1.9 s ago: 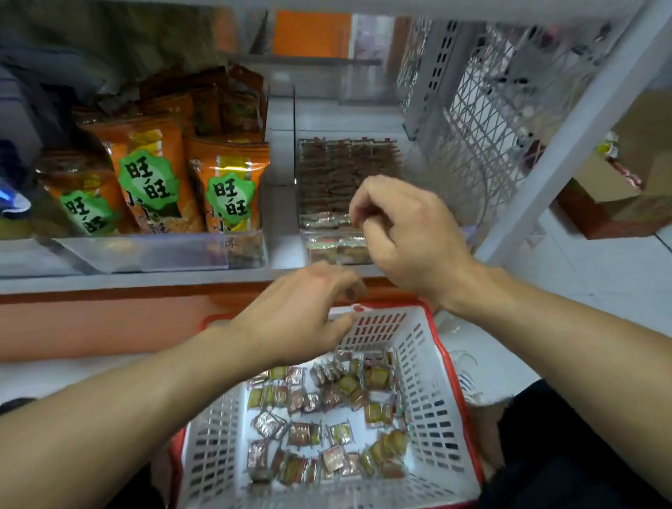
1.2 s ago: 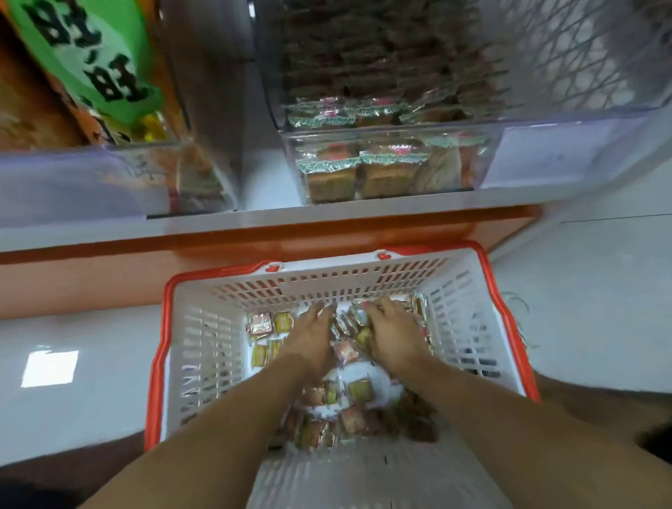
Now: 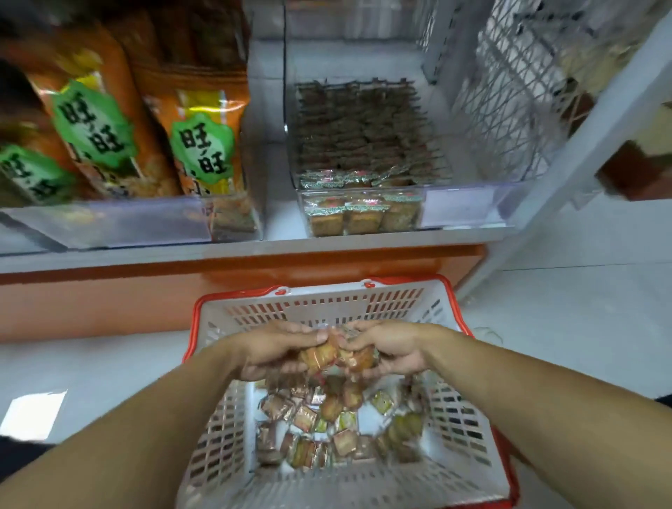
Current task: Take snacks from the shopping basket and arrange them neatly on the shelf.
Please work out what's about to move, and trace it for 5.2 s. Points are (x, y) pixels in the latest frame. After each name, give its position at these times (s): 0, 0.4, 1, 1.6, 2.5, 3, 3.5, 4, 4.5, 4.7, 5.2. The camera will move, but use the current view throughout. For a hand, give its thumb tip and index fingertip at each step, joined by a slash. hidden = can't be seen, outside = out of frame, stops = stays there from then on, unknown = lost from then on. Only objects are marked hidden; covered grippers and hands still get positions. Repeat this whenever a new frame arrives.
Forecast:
bunch of small wrapped snacks: (357, 355) (396, 272) (389, 152) (412, 181) (377, 161) (415, 189) (393, 230) (402, 182) hidden hidden hidden
bunch of small wrapped snacks: (318, 356) (291, 300) (309, 218) (320, 196) (314, 207) (325, 190) (325, 231) (340, 215) (357, 170) (360, 161) (356, 164)
left hand: (328, 344)/(331, 350) (306, 265)/(322, 273) (339, 109)/(369, 204) (352, 167)/(342, 186) (346, 173)/(349, 187) (366, 187)/(355, 178) (388, 201)/(380, 214) (398, 137)/(389, 155) (369, 96)/(380, 136) (368, 97)/(380, 134) (354, 111)/(380, 133)
right hand: (339, 346)/(330, 337) (356, 254)/(347, 253) (383, 186)/(385, 126) (413, 190)/(389, 134) (364, 200)/(386, 119) (422, 207)/(383, 154) (397, 251)/(358, 173) (407, 217)/(388, 163) (446, 74)/(438, 56) (433, 84)/(428, 81) (430, 92)/(431, 90)

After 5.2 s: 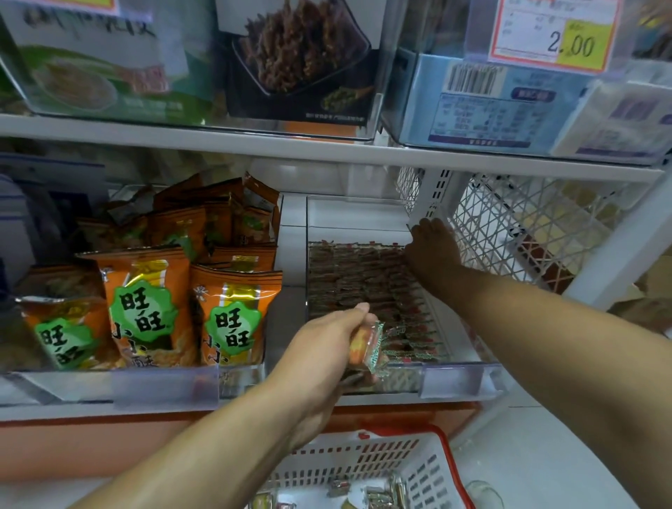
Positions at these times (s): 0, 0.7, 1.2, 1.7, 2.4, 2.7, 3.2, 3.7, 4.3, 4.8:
bunch of small wrapped snacks: (365, 346) (380, 348) (379, 349) (372, 379) (389, 353) (393, 370) hidden hidden hidden hidden
left hand: (366, 302)/(386, 320) (373, 334)/(366, 307) (347, 332)/(359, 326) (358, 359)/(379, 348) (375, 363)/(366, 330) (375, 356)/(390, 342) (407, 389)/(401, 317) (404, 411)/(397, 325) (392, 419)/(396, 331) outside/(315, 500)
right hand: (418, 258)/(418, 253) (389, 378)/(385, 352) (399, 362)/(396, 334) (389, 401)/(389, 362) (417, 355)/(397, 309) (400, 361)/(382, 322) (444, 273)/(444, 262) (424, 274)/(421, 263) (432, 312)/(413, 308) outside

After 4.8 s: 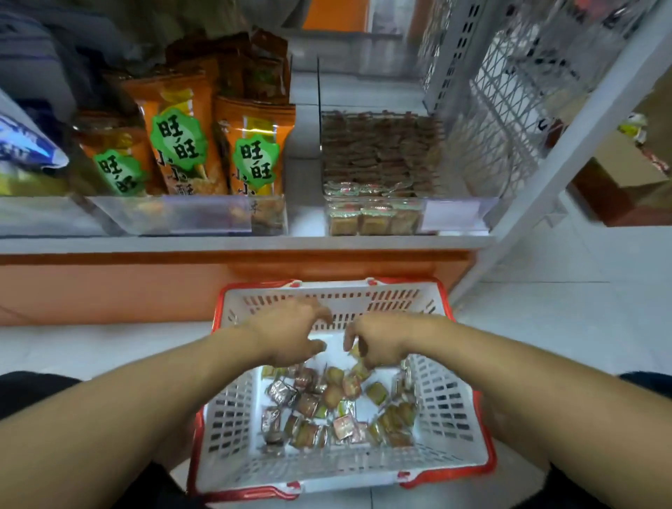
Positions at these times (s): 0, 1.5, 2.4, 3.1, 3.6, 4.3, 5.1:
bunch of small wrapped snacks: hidden (327, 384) (384, 238) (413, 227) (408, 225) (417, 194) (430, 201)
bunch of small wrapped snacks: hidden (311, 392) (334, 249) (348, 248) (349, 242) (352, 205) (361, 224)
left hand: (327, 340)/(332, 314) (303, 394)/(309, 380) (362, 242)/(362, 226) (364, 219)/(372, 226) (369, 203)/(373, 234) (364, 198)/(366, 199) (376, 211)/(368, 232)
right hand: (366, 366)/(349, 345) (329, 387)/(321, 384) (348, 252)/(351, 252) (380, 195)/(369, 222) (385, 205)/(368, 206) (411, 203)/(406, 175) (416, 205)/(403, 178)

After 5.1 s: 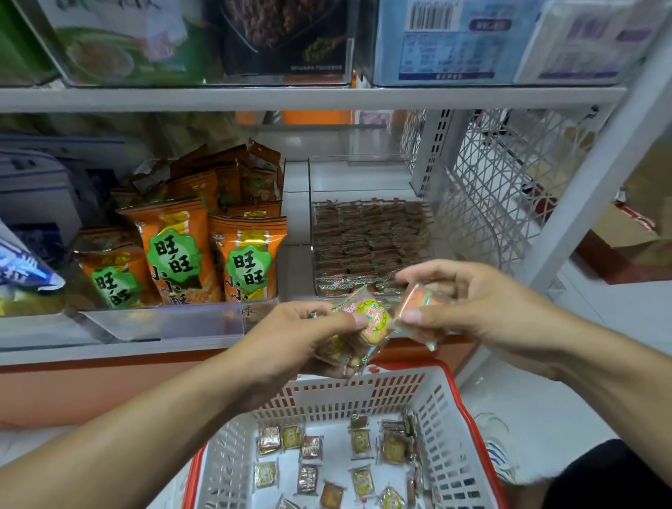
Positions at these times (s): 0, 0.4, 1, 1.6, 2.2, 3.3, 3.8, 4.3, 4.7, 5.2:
bunch of small wrapped snacks: (422, 313) (385, 303) (396, 337) (435, 228) hidden hidden hidden hidden hidden hidden
bunch of small wrapped snacks: (355, 332) (345, 342) (344, 346) (375, 311) (370, 316) (350, 269) (363, 262) (357, 280) (347, 305) (343, 318)
left hand: (368, 322)/(363, 336) (366, 314)/(375, 325) (377, 366)/(376, 349) (377, 299)/(385, 293) (380, 300)/(382, 296) (345, 261)/(363, 242) (329, 272)/(327, 234) (305, 253)/(326, 231) (309, 243)/(348, 259) (333, 247)/(383, 293)
right hand: (407, 322)/(393, 284) (407, 321)/(376, 308) (400, 341)/(373, 315) (438, 246)/(434, 216) (431, 237)/(427, 223) (350, 246)/(363, 242) (374, 277)/(359, 256) (376, 299)/(349, 272) (358, 341)/(349, 284) (343, 333)/(322, 274)

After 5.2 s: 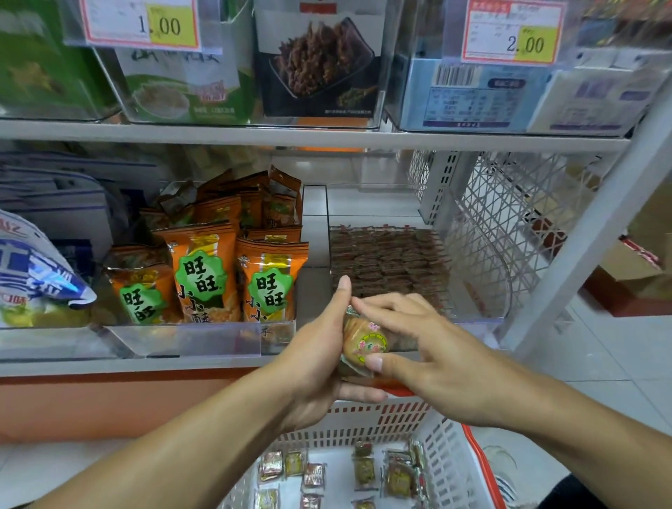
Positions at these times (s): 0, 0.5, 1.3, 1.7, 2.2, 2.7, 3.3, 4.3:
bunch of small wrapped snacks: (363, 342) (384, 360) hidden hidden hidden hidden hidden hidden
bunch of small wrapped snacks: hidden hidden hidden hidden hidden outside outside (354, 506)
left hand: (356, 274)/(401, 319) (372, 283)/(417, 337) (398, 381)/(391, 298) (396, 386)/(387, 303) outside/(346, 459) outside outside outside
right hand: (364, 357)/(344, 299) (380, 373)/(356, 324) (452, 278)/(439, 248) (454, 275)/(443, 270) (361, 425)/(353, 424) outside outside outside

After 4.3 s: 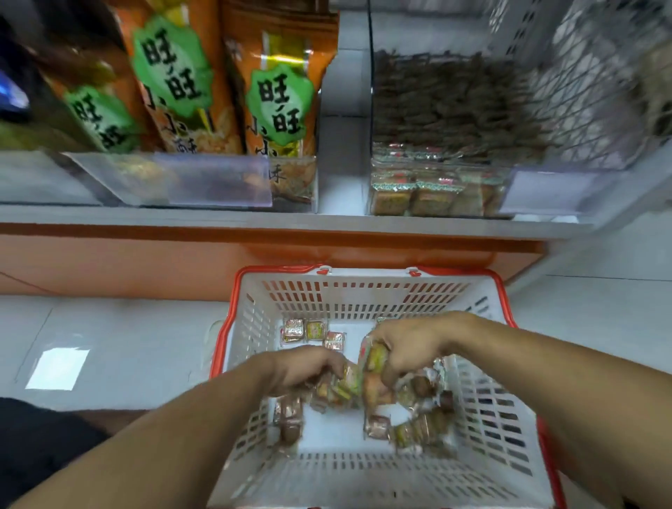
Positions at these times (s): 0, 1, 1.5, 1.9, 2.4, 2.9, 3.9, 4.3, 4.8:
bunch of small wrapped snacks: (376, 369) (504, 87) (515, 115) (562, 131) (517, 157) (580, 72) (507, 161) (522, 147) (535, 133)
bunch of small wrapped snacks: (336, 388) (389, 178) (389, 180) (414, 204) (412, 186) (426, 190) (431, 207) (446, 209) (457, 215)
left hand: (340, 379)/(350, 385) (427, 116)/(446, 114) (430, 90)/(453, 129) (470, 131)/(494, 135) (474, 93)/(485, 128) (475, 123)/(474, 150) (471, 178)/(477, 148) (482, 173)/(489, 144) (510, 178)/(515, 152)
right hand: (381, 390)/(375, 375) (469, 88)/(416, 101) (496, 99)/(459, 113) (494, 166)/(533, 71) (481, 170)/(485, 57) (569, 69)/(551, 39) (500, 130)/(454, 145) (526, 122)/(491, 102) (521, 128)/(502, 72)

